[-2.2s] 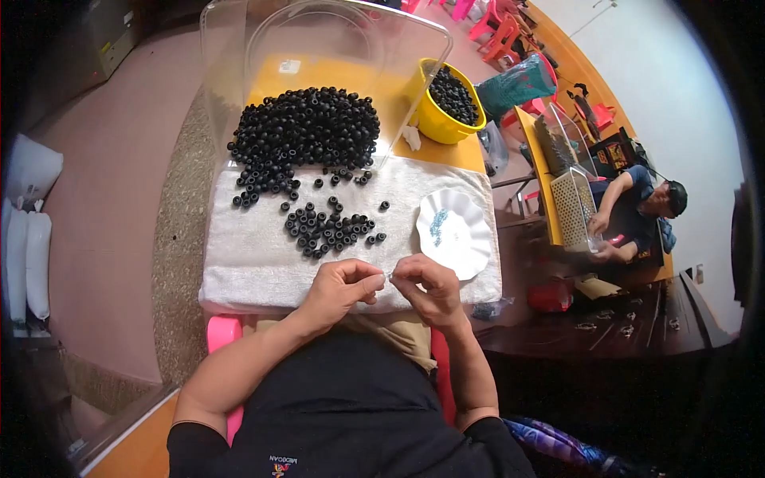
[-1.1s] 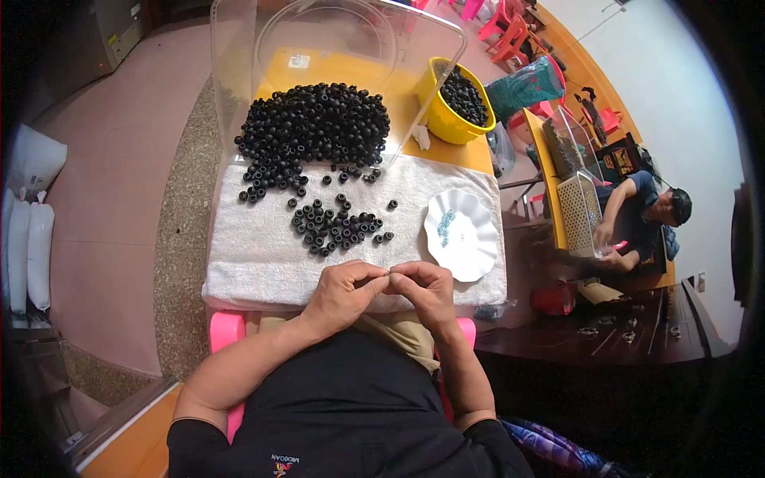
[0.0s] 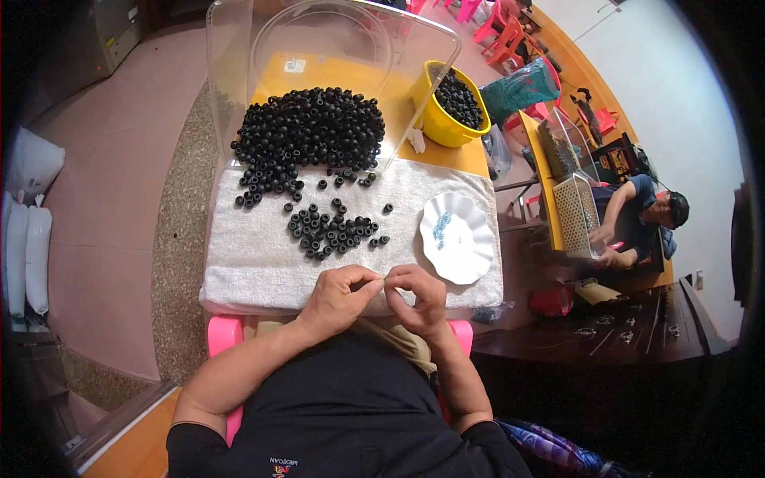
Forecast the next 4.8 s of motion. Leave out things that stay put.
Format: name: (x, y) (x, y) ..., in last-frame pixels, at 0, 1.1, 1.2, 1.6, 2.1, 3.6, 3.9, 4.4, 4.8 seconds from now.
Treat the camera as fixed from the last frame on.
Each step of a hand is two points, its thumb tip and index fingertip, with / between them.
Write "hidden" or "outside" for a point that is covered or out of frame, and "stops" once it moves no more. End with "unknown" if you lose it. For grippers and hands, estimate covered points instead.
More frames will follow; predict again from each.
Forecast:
left hand: (380, 285)/(379, 284) (380, 283)/(380, 282) (380, 285)/(379, 285) (382, 288)/(386, 290) (377, 284)/(380, 280) (375, 276)/(376, 266) (382, 280)/(386, 273) (395, 301)/(398, 296) (391, 292)/(395, 285)
right hand: (389, 288)/(391, 281) (449, 258)/(450, 252) (451, 259)/(451, 251) (391, 293)/(388, 280) (389, 287)/(388, 282) (384, 291)/(382, 268) (278, 356)/(251, 330) (216, 409)/(177, 394) (341, 219)/(334, 214)

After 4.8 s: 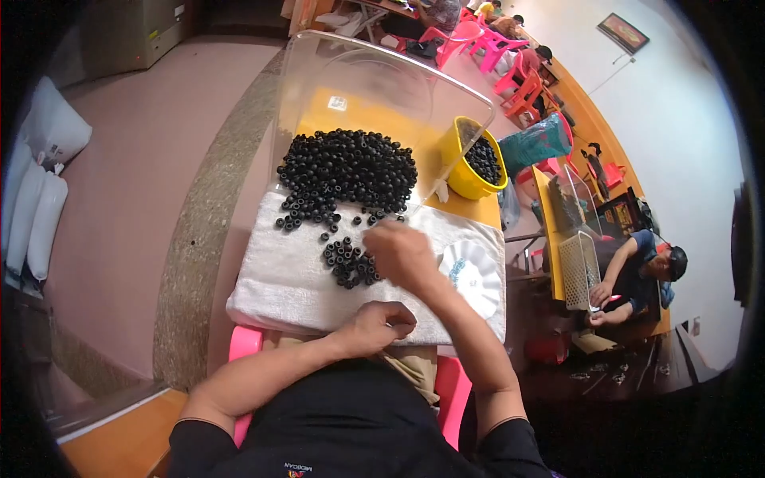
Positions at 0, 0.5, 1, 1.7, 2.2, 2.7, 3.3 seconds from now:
small black bead: hidden hidden hidden hidden (389, 262) (401, 302) (395, 295)
left hand: (406, 324)/(409, 318) (408, 327)/(409, 322) (407, 322)/(408, 319) (404, 319)/(405, 317) (395, 301)/(396, 298) (399, 308)/(393, 300) (395, 303)/(387, 297)
right hand: (369, 254)/(363, 248) (395, 230)/(389, 226) (393, 245)/(383, 237) (384, 241)/(376, 234) (397, 267)/(390, 264) (408, 304)/(403, 304) (401, 301)/(399, 295)

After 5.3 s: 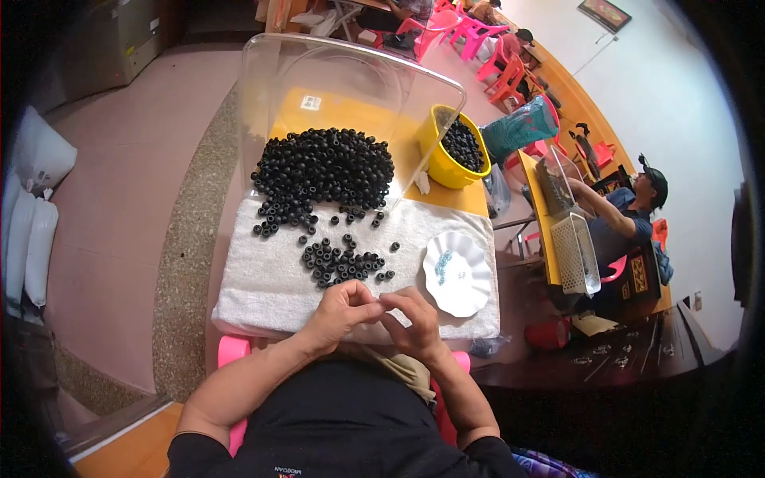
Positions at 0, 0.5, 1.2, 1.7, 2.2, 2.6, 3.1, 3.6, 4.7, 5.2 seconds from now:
small black bead: hidden hidden hidden (377, 224) (376, 271) hidden hidden hidden hidden hidden
left hand: (379, 306)/(373, 303) (380, 301)/(374, 302) (383, 305)/(376, 305) (384, 306)/(378, 309) (374, 289)/(374, 288) (378, 302)/(376, 291) (372, 298)/(370, 289) (373, 297)/(370, 292) (383, 312)/(381, 307) (388, 324)/(388, 316)
right hand: (383, 313)/(385, 297) (456, 211)/(460, 197) (401, 249)/(399, 238) (379, 231)/(380, 219) (382, 278)/(381, 264) (387, 304)/(383, 287) (378, 308)/(381, 292) (455, 282)/(457, 272) (402, 316)/(402, 309) (397, 325)/(396, 320)

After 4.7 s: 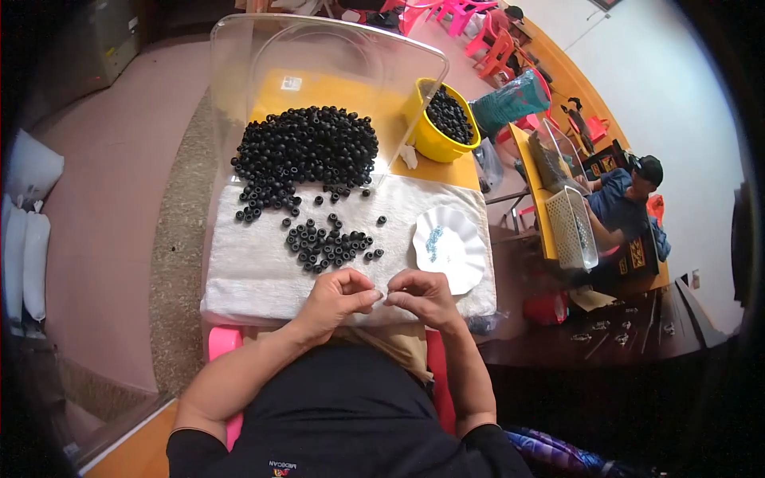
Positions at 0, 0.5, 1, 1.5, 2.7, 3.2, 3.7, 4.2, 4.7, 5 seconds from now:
left hand: (373, 294)/(371, 288) (379, 306)/(378, 298) (375, 301)/(373, 294) (378, 309)/(376, 301) (374, 285)/(367, 282) (374, 286)/(366, 283) (374, 285)/(366, 284) (366, 275)/(364, 266) (369, 284)/(372, 266) (368, 281)/(371, 266)
right hand: (393, 297)/(393, 290) (388, 307)/(387, 302) (385, 308)/(384, 302) (385, 316)/(385, 308) (343, 206)/(345, 189) (337, 201)/(338, 191) (337, 200)/(332, 193) (365, 238)/(354, 225) (366, 267)/(366, 257) (368, 267)/(366, 259)

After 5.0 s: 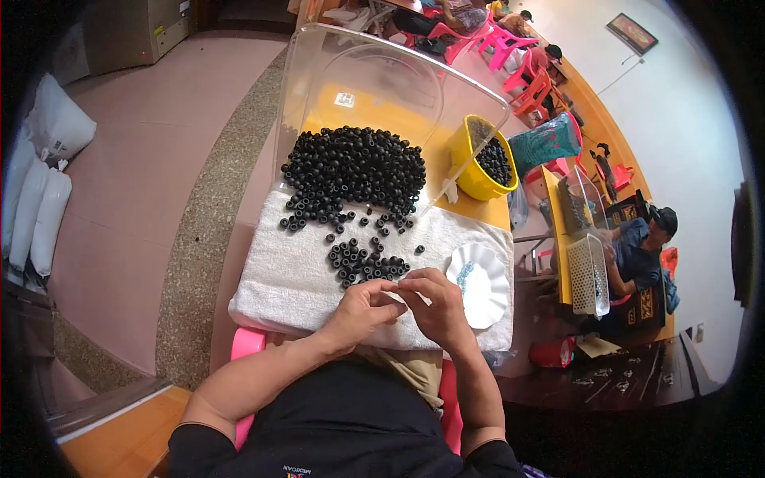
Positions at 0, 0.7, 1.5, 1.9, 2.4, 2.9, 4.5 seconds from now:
left hand: (402, 306)/(405, 292) (405, 314)/(403, 301) (402, 310)/(398, 301) (401, 310)/(396, 301) (401, 308)/(392, 300) (399, 306)/(390, 302) (399, 310)/(390, 307)
right hand: (404, 292)/(405, 285) (414, 314)/(415, 308) (412, 313)/(409, 303) (402, 319)/(409, 300) (395, 317)/(402, 300) (395, 313)/(403, 297) (402, 314)/(408, 303)

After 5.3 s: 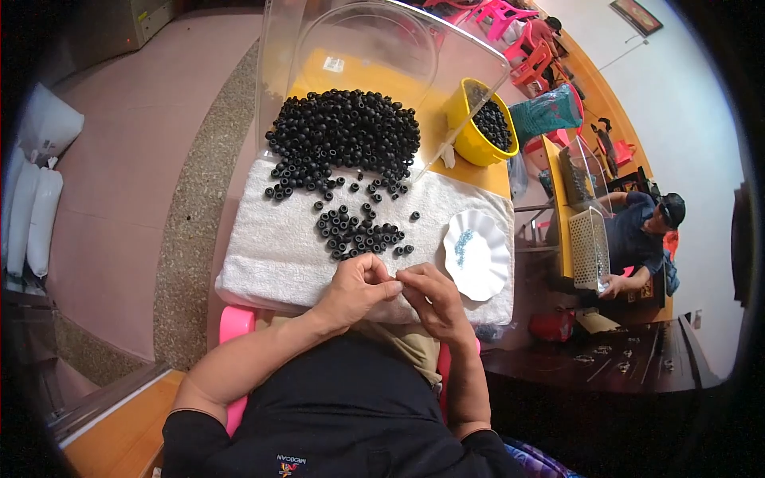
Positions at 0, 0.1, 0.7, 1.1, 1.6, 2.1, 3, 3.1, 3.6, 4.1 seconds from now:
right hand: (404, 292)/(401, 275) (408, 293)/(403, 280) (411, 301)/(409, 292) (411, 301)/(408, 293) (409, 300)/(409, 293) (411, 302)/(410, 295) (409, 296)/(407, 288) (410, 295)/(408, 287) (408, 291)/(408, 280) (400, 296)/(410, 279)

